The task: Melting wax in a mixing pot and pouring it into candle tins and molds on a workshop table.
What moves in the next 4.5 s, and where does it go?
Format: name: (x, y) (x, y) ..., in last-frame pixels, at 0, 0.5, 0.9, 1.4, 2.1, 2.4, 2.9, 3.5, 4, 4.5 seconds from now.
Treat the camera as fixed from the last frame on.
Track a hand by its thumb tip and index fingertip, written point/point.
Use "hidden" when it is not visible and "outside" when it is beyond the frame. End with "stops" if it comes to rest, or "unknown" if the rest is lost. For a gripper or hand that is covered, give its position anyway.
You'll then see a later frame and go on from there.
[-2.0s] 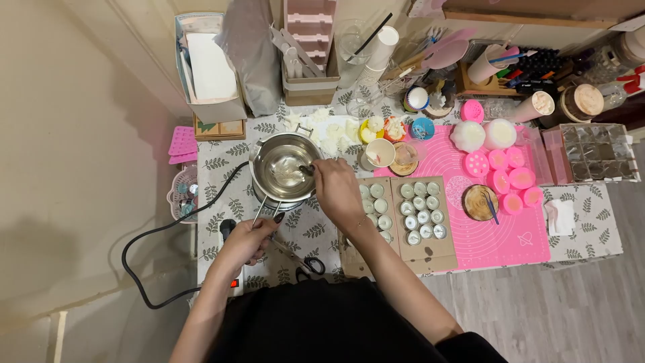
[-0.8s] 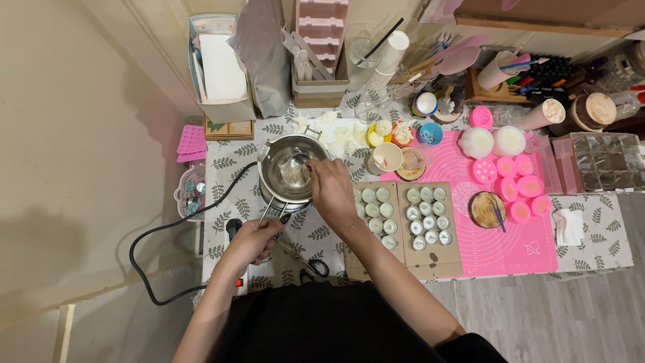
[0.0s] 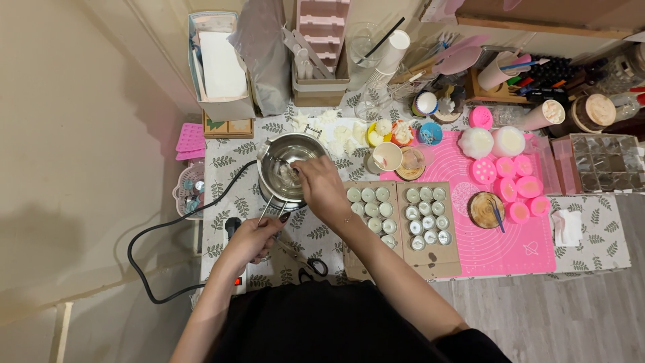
small metal spoon: (286, 164) (290, 165) (294, 167) (292, 165) (287, 168) (286, 169) (285, 169) (285, 166) (310, 158) (289, 171)
right hand: (302, 173)/(296, 164) (301, 172)/(297, 163) (305, 171)/(300, 164) (305, 171)/(300, 163) (300, 176)/(292, 169) (298, 176)/(291, 169) (297, 176)/(291, 169) (296, 174)/(289, 166) (318, 156)/(315, 155) (308, 171)/(302, 166)

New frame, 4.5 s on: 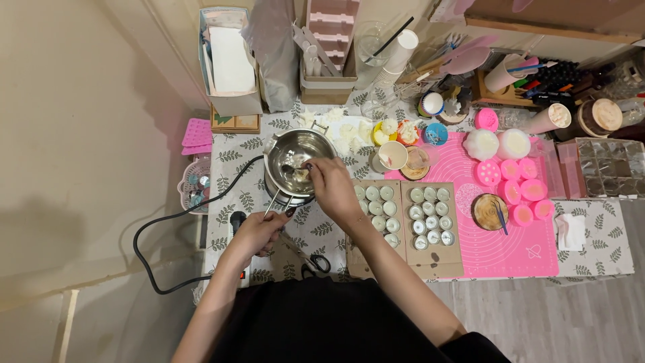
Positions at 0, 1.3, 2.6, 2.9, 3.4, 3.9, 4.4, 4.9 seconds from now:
small metal spoon: (295, 168) (298, 163) (287, 165) (294, 160) (293, 164) (315, 152) (319, 154) (317, 157)
right hand: (314, 168)/(309, 164) (309, 165)/(303, 157) (304, 172)/(297, 165) (310, 168)/(302, 159) (306, 171)/(299, 165) (333, 158)/(326, 150) (332, 161)/(328, 153) (328, 163)/(322, 155)

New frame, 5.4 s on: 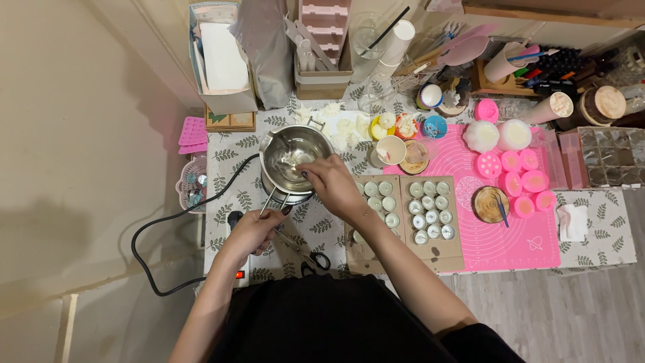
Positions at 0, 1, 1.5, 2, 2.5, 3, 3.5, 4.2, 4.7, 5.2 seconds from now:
small metal spoon: (292, 166) (309, 180) (309, 171) (320, 171) (300, 165) (301, 155) (283, 156) (298, 156) (303, 164) (296, 155)
left hand: (281, 215)/(285, 222) (273, 219)/(273, 223) (272, 222)/(263, 217) (269, 215)/(259, 213) (275, 214)/(268, 225) (280, 216)/(269, 224) stops
right hand: (309, 175)/(300, 167) (329, 178)/(322, 174) (327, 171)/(323, 165) (335, 174)/(334, 166) (318, 163)/(314, 157) (315, 163)/(310, 152) (303, 151)/(296, 147) (313, 151)/(306, 147) (329, 154)/(319, 152) (316, 161)/(308, 150)

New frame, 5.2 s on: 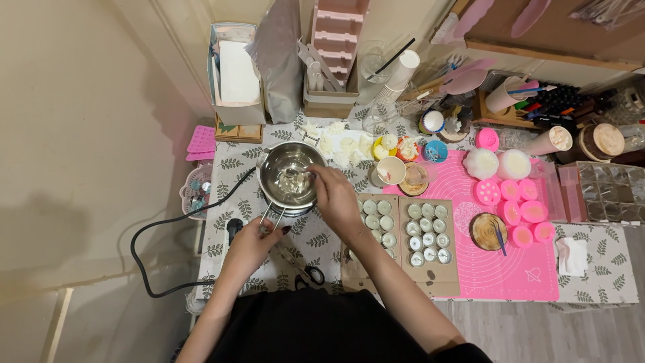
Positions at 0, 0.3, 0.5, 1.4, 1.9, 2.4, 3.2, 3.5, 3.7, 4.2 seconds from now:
small metal spoon: (299, 171) (313, 177) (311, 180) (310, 175) (290, 180) (296, 167) (303, 184) (311, 179) (309, 188) (301, 165)
right hand: (319, 179)/(312, 168) (333, 172)/(327, 166) (329, 176)/(322, 172) (331, 173)/(325, 167) (305, 184)/(297, 176) (312, 173)/(306, 165) (319, 187)/(312, 180) (329, 185)/(322, 177) (323, 188)/(317, 182) (319, 174)/(313, 163)

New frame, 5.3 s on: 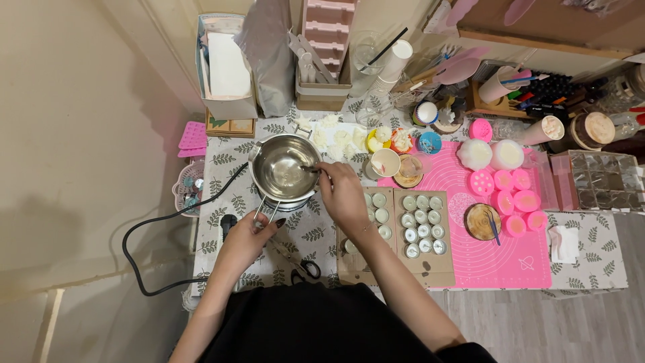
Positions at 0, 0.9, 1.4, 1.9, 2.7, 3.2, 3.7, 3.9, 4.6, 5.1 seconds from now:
small metal spoon: (310, 168) (281, 179) (282, 171) (299, 186) (297, 192) (296, 188) (288, 182) (296, 180) (283, 179) (276, 167)
right hand: (322, 174)/(318, 167) (300, 186)/(293, 179) (304, 178)/(294, 170) (325, 181)/(315, 178) (322, 194)/(313, 191) (322, 182)/(314, 182) (323, 175)/(315, 176) (327, 174)/(319, 174) (304, 175)/(298, 173) (301, 166)/(294, 163)

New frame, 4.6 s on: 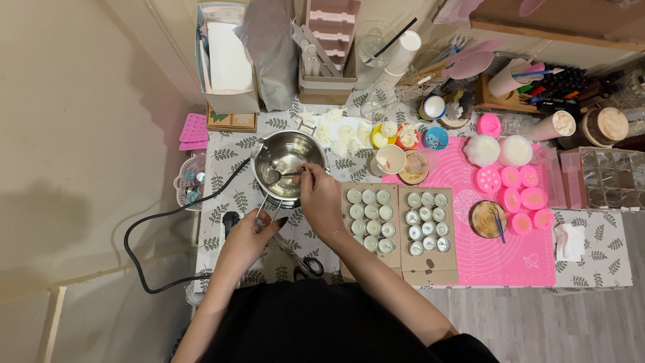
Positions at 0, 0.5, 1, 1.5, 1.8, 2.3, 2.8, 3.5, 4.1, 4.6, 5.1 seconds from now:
small metal spoon: (284, 175) (277, 164) (276, 171) (281, 176) (287, 178) (289, 172) (280, 171) (303, 185) (303, 188) (286, 194) (287, 186)
right hand: (305, 171)/(299, 169) (302, 163)/(295, 159) (297, 175)/(289, 168) (306, 183)/(296, 177) (321, 180)/(308, 178) (324, 178)/(313, 174) (299, 183)/(290, 173) (327, 183)/(319, 182) (324, 193)/(315, 185) (316, 203)/(304, 198) (305, 201)/(297, 190)

